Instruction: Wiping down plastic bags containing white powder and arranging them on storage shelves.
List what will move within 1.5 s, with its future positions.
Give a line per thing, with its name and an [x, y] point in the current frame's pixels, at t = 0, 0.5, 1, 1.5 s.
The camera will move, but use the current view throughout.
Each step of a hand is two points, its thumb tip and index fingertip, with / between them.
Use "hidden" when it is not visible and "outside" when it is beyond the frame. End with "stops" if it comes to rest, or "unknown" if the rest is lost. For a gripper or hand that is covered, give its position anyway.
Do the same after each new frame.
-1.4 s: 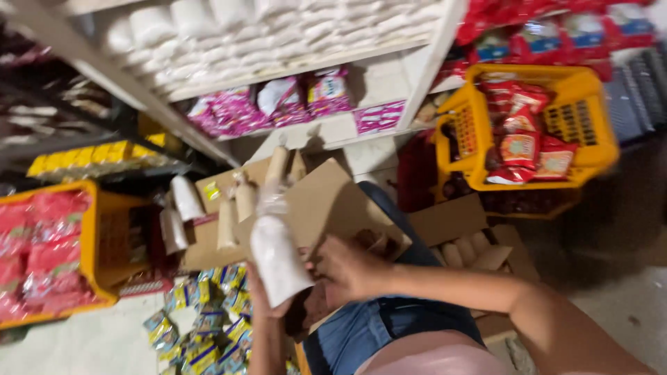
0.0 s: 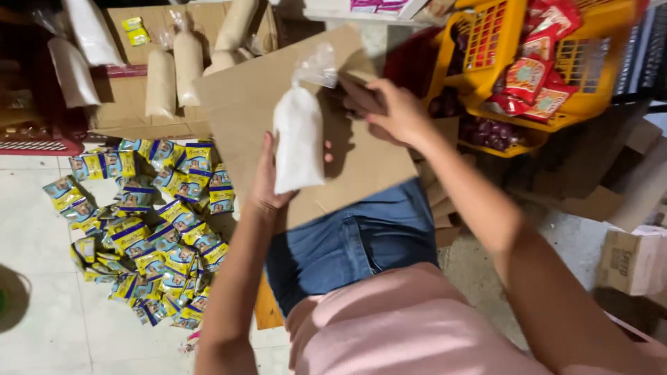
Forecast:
plastic bag of white powder: [299, 135] [318, 146] [316, 158] [312, 162]
brown wiping cloth: [361, 96] [343, 124] [308, 106] [291, 121]
left hand: [266, 133]/[312, 126] [290, 140]/[332, 140] [290, 146]/[331, 151] [277, 143]/[328, 153]
right hand: [369, 121]/[371, 85] [361, 137]/[364, 118] [311, 134]/[309, 120] [298, 138]/[296, 127]

